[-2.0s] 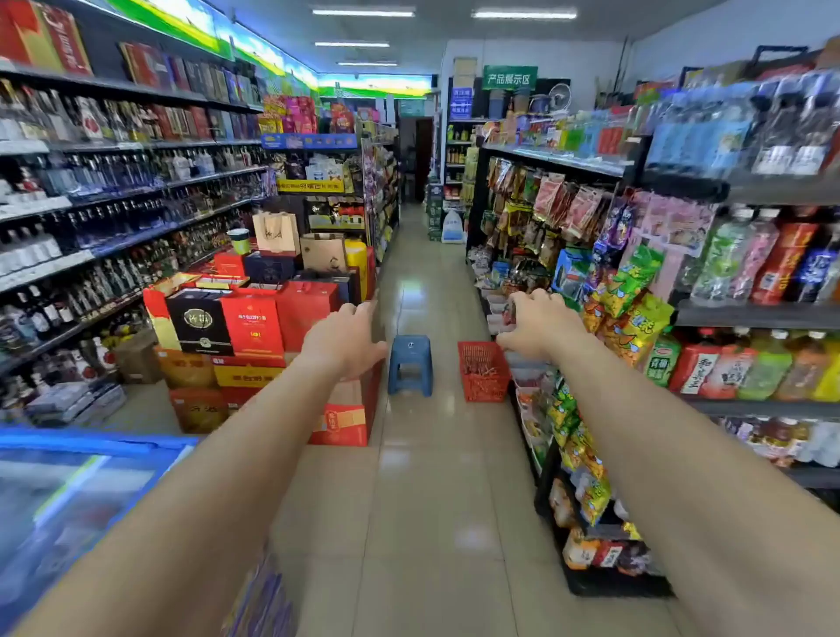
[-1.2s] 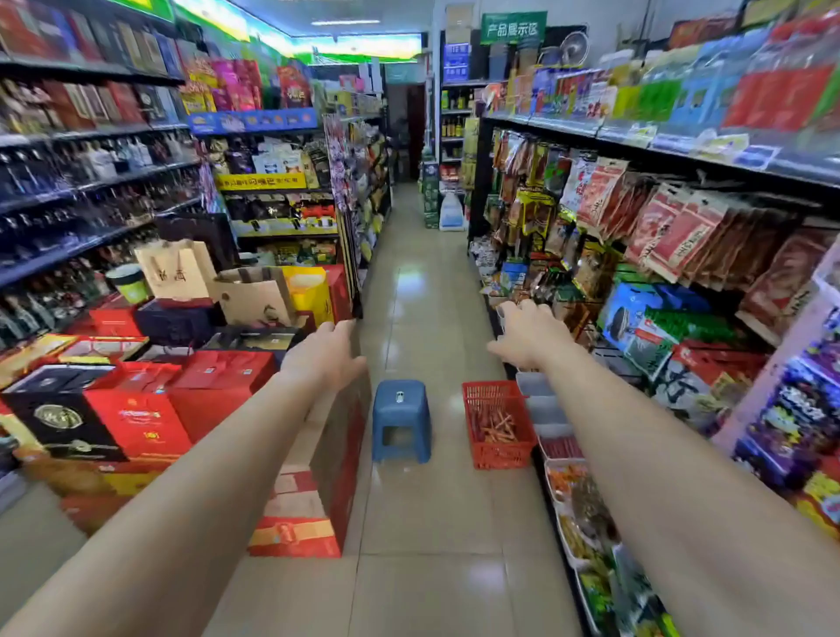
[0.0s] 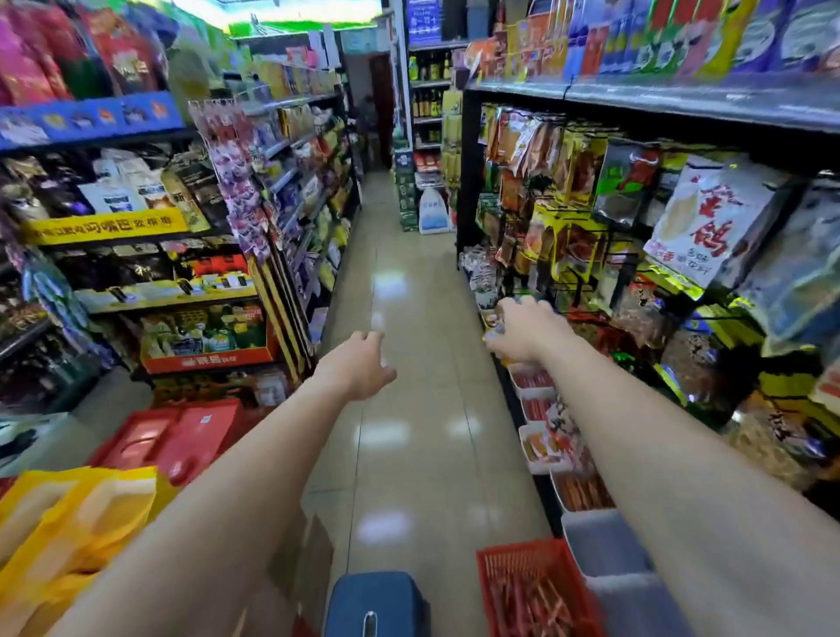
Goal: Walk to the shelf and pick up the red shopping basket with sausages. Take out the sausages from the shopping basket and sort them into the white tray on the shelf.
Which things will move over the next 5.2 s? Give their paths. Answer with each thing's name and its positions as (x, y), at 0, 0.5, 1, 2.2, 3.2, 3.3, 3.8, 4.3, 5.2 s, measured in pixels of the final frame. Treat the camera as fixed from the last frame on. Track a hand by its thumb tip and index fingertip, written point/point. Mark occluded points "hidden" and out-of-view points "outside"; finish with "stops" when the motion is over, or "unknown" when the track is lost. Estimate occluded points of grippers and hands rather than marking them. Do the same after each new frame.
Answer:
red shopping basket: (535, 598) (535, 598) (535, 598) (535, 598) (535, 598) (535, 598) (535, 598) (540, 629) (541, 625)
left hand: (392, 368)/(378, 332) (414, 275)/(406, 260) (421, 218)/(417, 211) (513, 343)/(530, 345) (588, 503)/(599, 502) (588, 542)/(594, 538) (559, 574)/(565, 569) (549, 615)/(570, 615) (525, 590)/(535, 585)
right hand: (489, 340)/(505, 315) (455, 264)/(467, 251) (445, 216)/(455, 207) (518, 371)/(550, 384) (592, 528)/(625, 564) (602, 575)/(635, 602) outside outside (544, 635)/outside

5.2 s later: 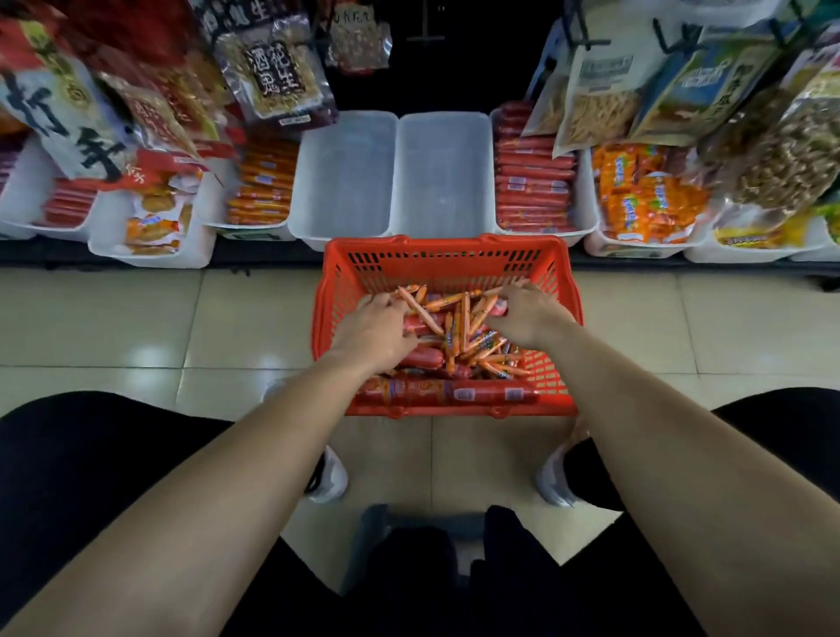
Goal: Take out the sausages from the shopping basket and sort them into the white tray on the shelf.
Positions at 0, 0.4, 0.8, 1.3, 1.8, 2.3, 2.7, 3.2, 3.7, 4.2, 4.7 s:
bunch of thin orange sausages: hidden hidden (457, 330) (453, 320) (484, 318) (458, 327) (455, 323) (451, 290) (444, 183) (438, 208) (432, 212)
left hand: (415, 332)/(405, 311) (430, 332)/(423, 309) (423, 317)/(430, 312) (453, 315)/(444, 315) (443, 309)/(441, 292) (453, 332)/(442, 326) (454, 331)/(451, 325) (451, 301)/(453, 291) (442, 190)/(442, 178) (435, 210)/(437, 205) (436, 279)/(438, 272)
right hand: (486, 321)/(498, 302) (456, 325)/(472, 314) (468, 336)/(470, 322) (452, 329)/(446, 330) (478, 331)/(480, 332) (453, 337)/(463, 335) (455, 346)/(457, 338) (449, 310)/(448, 302) (445, 195)/(445, 190) (448, 212)/(444, 211) (488, 271)/(481, 265)

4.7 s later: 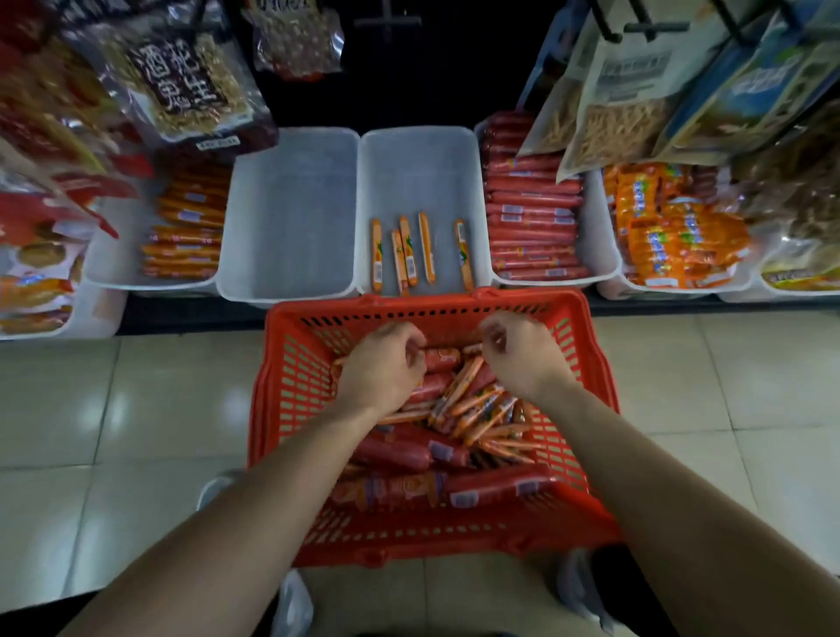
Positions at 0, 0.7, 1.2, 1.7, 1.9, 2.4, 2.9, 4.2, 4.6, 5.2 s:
bunch of thin orange sausages: (412, 253) (412, 253) (412, 253) (412, 253) (412, 253) (412, 253) (412, 253) (385, 253) (385, 248) (385, 246)
bunch of thin orange sausages: (458, 390) (465, 383) (456, 388) (446, 393) (442, 391) (437, 394) (421, 388) (400, 232) (396, 229) (393, 227)
bunch of thin orange sausages: (484, 414) (483, 424) (483, 430) (477, 430) (475, 432) (468, 424) (480, 384) (419, 222) stops
left hand: (420, 356)/(422, 346) (468, 409)/(449, 381) (446, 415)/(448, 388) (429, 415)/(435, 393) (427, 415)/(425, 389) (429, 414)/(427, 394) (418, 404)/(409, 385) (353, 240)/(350, 226) (350, 239)/(359, 228) (349, 240)/(360, 228)
right hand: (490, 343)/(479, 333) (492, 422)/(480, 390) (479, 437)/(485, 412) (486, 459)/(488, 422) (485, 458)/(486, 418) (475, 448)/(483, 435) (471, 408)/(491, 419) (378, 246)/(445, 216) (367, 272)/(428, 203) (377, 276)/(400, 193)

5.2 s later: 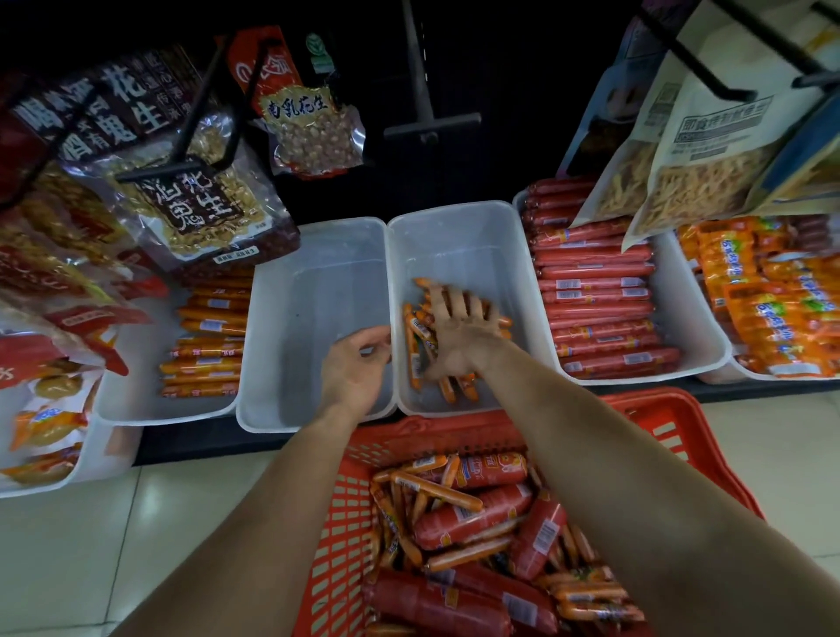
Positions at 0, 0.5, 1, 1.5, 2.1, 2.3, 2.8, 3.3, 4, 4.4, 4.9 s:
bunch of thin orange sausages: (425, 341) (426, 343) (441, 347) (443, 348) (441, 334) (438, 334) (450, 318) (468, 326) stops
bunch of thin orange sausages: (432, 319) (434, 319) (435, 324) (436, 328) (435, 314) (431, 314) (450, 292) stops
bunch of thin orange sausages: (457, 306) (453, 300) (438, 304) (436, 308) (445, 286) (443, 292) (453, 266) stops
thick red sausage: (472, 517) (472, 517) (472, 517) (472, 517) (472, 517) (472, 517) (472, 517) (472, 517) (487, 520) (492, 531) (321, 536)
thick red sausage: (539, 532) (539, 532) (539, 532) (539, 532) (539, 532) (539, 532) (539, 532) (539, 532) (539, 544) (559, 557) (454, 477)
left hand: (384, 344)/(395, 328) (385, 342)/(394, 327) (380, 340)/(391, 326) (380, 341)/(391, 326) (391, 335)/(394, 324) (388, 333)/(391, 324) (404, 344)/(405, 322) (464, 595)/(450, 561) (486, 553)/(454, 513) (507, 559)/(479, 552) (337, 610)/(312, 589)
right hand: (418, 378)/(436, 279) (407, 361)/(468, 282) (466, 383)/(436, 288) (477, 376)/(445, 294) (465, 361)/(449, 275) (462, 360)/(445, 284) (474, 354)/(464, 310) (565, 563)/(558, 514) (565, 537)/(544, 499) (574, 591)/(563, 526) (470, 544)/(477, 456)

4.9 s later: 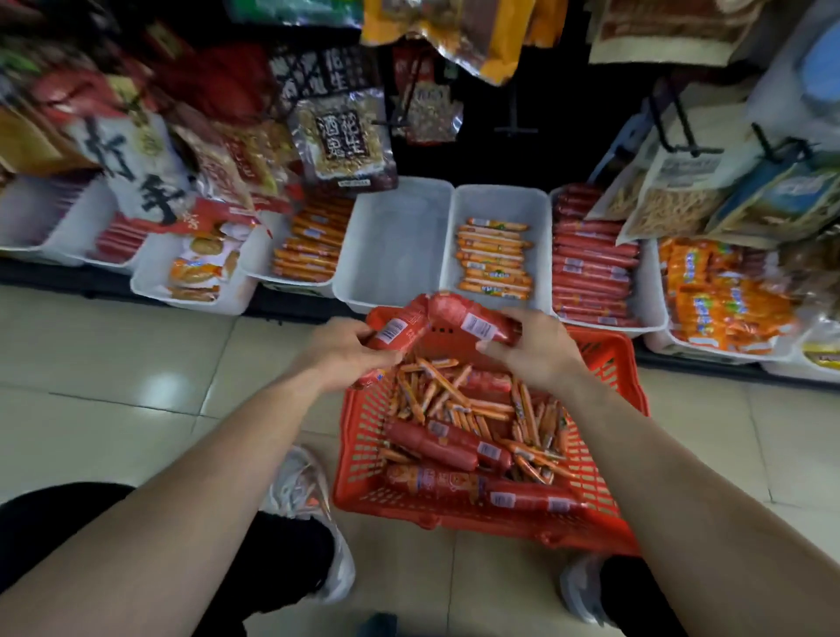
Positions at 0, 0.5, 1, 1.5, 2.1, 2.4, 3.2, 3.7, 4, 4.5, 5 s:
thick red sausage: (398, 332) (310, 267) (373, 254) (404, 247) (393, 249) stops
thick red sausage: (474, 322) (366, 249) (393, 284) stops
thick red sausage: (432, 445) (432, 445) (432, 445) (432, 445) (432, 445) (446, 450) (441, 457) (441, 385) (387, 306) (329, 285) (381, 276)
thick red sausage: (469, 444) (469, 444) (469, 444) (469, 444) (469, 444) (469, 444) (465, 443) (502, 403) (492, 326) (397, 270) (393, 294)
left hand: (403, 360)/(387, 357) (305, 293)/(295, 295) (357, 274)/(353, 250) (377, 253)/(384, 225) (401, 341)/(401, 330) (450, 440)/(445, 422) (438, 458)/(435, 430) (446, 405)/(428, 393) (384, 332)/(372, 316) (321, 298)/(311, 277) (372, 289)/(364, 262)
right hand: (476, 348)/(488, 316) (367, 264)/(378, 252) (441, 271)/(441, 261) (457, 288)/(455, 273) (492, 338)/(489, 325) (508, 435)/(506, 421) (478, 460)/(484, 448) (526, 426)/(519, 398) (512, 360)/(511, 325) (409, 287)/(416, 261) (445, 287)/(445, 271)

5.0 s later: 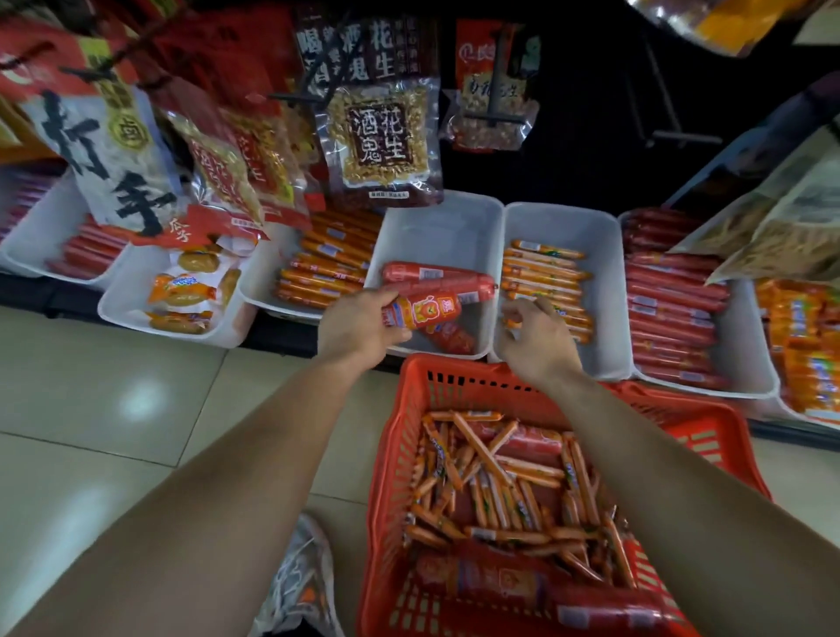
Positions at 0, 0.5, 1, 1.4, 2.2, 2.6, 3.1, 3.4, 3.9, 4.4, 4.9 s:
thick red sausage: (417, 310) (442, 292) (435, 299) stops
bunch of thin orange sausages: hidden hidden hidden (459, 444) (452, 443) (454, 446) (446, 448) (461, 446) (473, 454) (473, 458) (503, 439)
bunch of thin orange sausages: (490, 450) (490, 450) (490, 450) (490, 450) (487, 447) (505, 463) (492, 488) (539, 440) (510, 448) (501, 450) (560, 445)
left hand: (414, 332)/(403, 296) (449, 320)/(439, 282) (503, 481)/(497, 469) (495, 482)/(479, 446) (476, 476)/(461, 467) (447, 470)/(442, 441) (453, 493)/(449, 477) (454, 472)/(439, 440) (486, 465)/(469, 460) (487, 465)/(473, 476) (514, 451)/(508, 453)
right hand: (505, 333)/(503, 311) (525, 356)/(524, 333) (614, 485)/(603, 467) (538, 499)/(537, 465) (473, 475)/(478, 450) (506, 485)/(512, 467) (529, 498)/(511, 470) (534, 457)/(539, 462) (494, 462)/(507, 471) (480, 466)/(492, 470) (543, 456)/(563, 477)

